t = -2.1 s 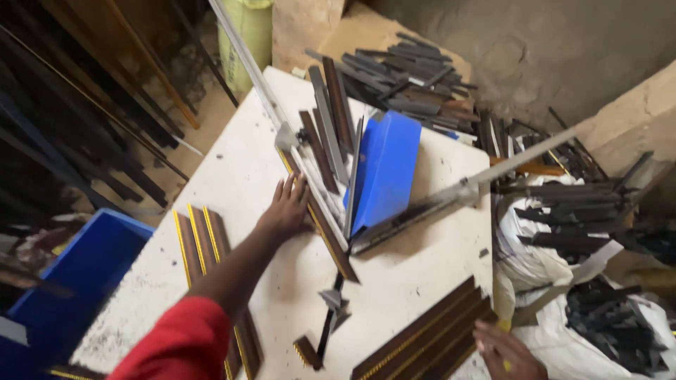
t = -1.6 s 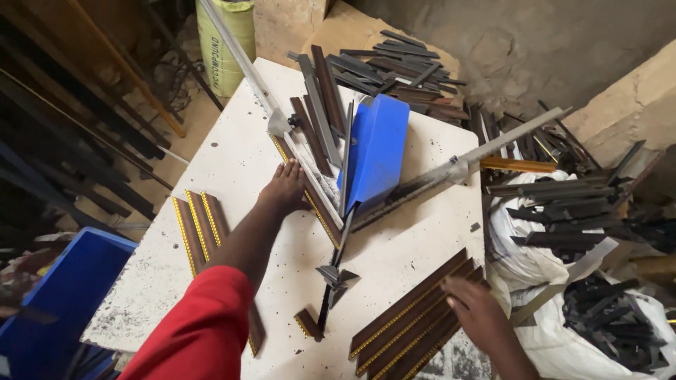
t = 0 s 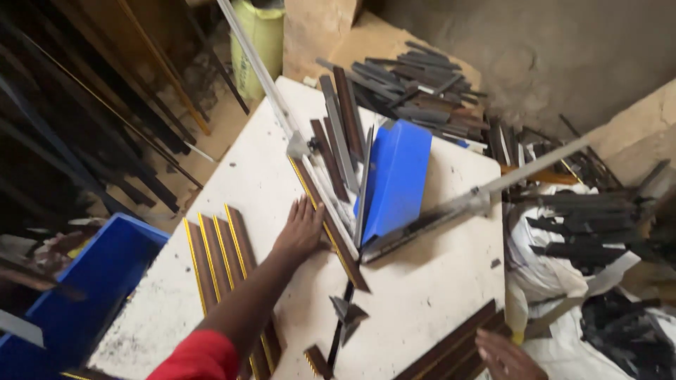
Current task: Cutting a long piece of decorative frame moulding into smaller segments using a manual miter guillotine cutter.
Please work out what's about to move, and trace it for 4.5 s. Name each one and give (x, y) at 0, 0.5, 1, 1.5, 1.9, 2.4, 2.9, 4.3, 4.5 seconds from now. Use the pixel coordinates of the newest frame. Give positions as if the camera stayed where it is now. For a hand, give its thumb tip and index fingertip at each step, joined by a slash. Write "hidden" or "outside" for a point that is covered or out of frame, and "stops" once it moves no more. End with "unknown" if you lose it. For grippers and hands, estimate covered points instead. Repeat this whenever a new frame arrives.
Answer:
short brown moulding piece with gold trim: (328, 225) (333, 209) (329, 215) (334, 220) (336, 226) (326, 230) (323, 224) (199, 275) (199, 275)
short brown moulding piece with gold trim: (444, 346) (444, 346) (430, 355) (436, 361) (438, 366) (478, 349) (627, 353) (317, 246) (320, 230)
left hand: (334, 250)/(321, 204) (337, 232)/(323, 189) (338, 254)/(326, 197) (347, 277)/(342, 227) (334, 252)/(323, 211) (330, 245)/(321, 204) (333, 231)/(323, 190) (312, 244)/(314, 221) (324, 253)/(315, 209)

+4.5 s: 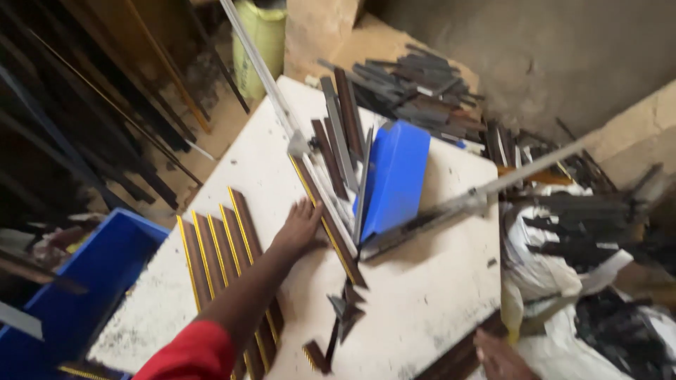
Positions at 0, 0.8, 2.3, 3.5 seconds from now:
short brown moulding piece with gold trim: (328, 222) (321, 205) (244, 247) (244, 247)
short brown moulding piece with gold trim: (458, 351) (432, 361) (324, 217) (256, 244)
short brown moulding piece with gold trim: (468, 363) (468, 363) (462, 358) (317, 276)
left hand: (328, 246)/(320, 203) (330, 226)/(318, 185) (325, 240)/(315, 192) (319, 281)/(311, 253)

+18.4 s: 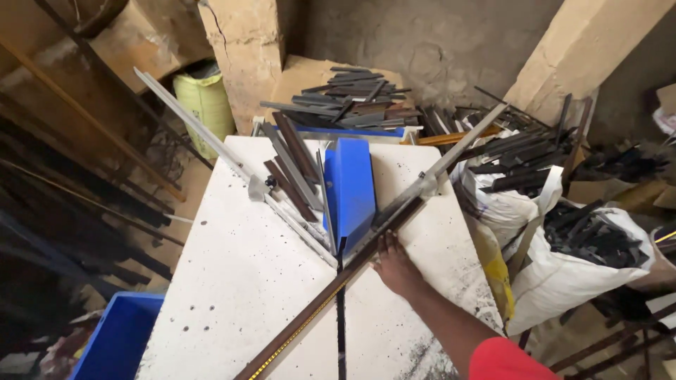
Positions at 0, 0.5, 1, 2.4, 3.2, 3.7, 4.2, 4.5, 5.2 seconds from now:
long brown moulding strip with gold trim: (322, 299) (328, 299) (295, 317) (317, 311) (260, 359) (324, 337) (327, 301) (308, 317) (273, 366)
short brown moulding segment with gold trim: hidden hidden hidden hidden (391, 268) (422, 316) stops
right hand: (370, 263)/(384, 236) (369, 263)/(384, 234) (368, 257)/(379, 233) (369, 265)/(385, 231) (377, 290)/(382, 259) (357, 313)/(367, 283) (372, 266)/(388, 233) (372, 260)/(391, 223) (393, 309)/(396, 279)

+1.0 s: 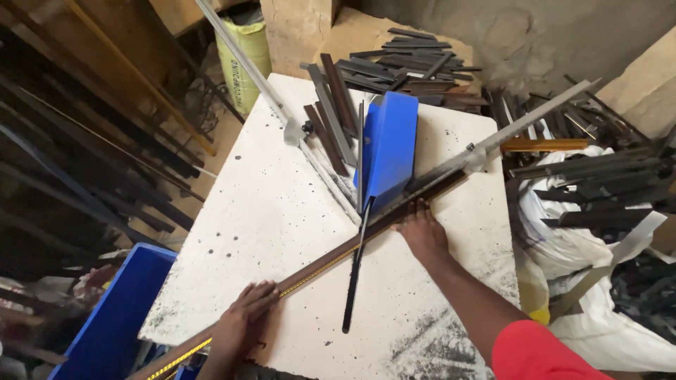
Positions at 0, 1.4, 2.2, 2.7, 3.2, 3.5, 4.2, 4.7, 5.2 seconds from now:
long brown moulding strip with gold trim: (306, 274) (330, 272) (265, 307) (331, 301) (342, 266) (319, 277) (276, 317) (337, 289) (346, 273)
short brown moulding segment with gold trim: hidden hidden (417, 249) (441, 309) stops
short brown moulding segment with gold trim: hidden hidden hidden hidden hidden hidden (429, 276) (435, 302) (435, 302)
left hand: (266, 308)/(278, 288) (257, 336)/(262, 314) (253, 328)/(266, 306) (346, 313)/(354, 298) unknown
right hand: (394, 230)/(410, 208) (393, 239)/(418, 207) (396, 268)/(408, 236) (369, 285)/(387, 258) (395, 240)/(421, 209) (397, 235)/(427, 199) (408, 291)/(419, 261) (379, 272)/(397, 246) (404, 246)/(436, 212)

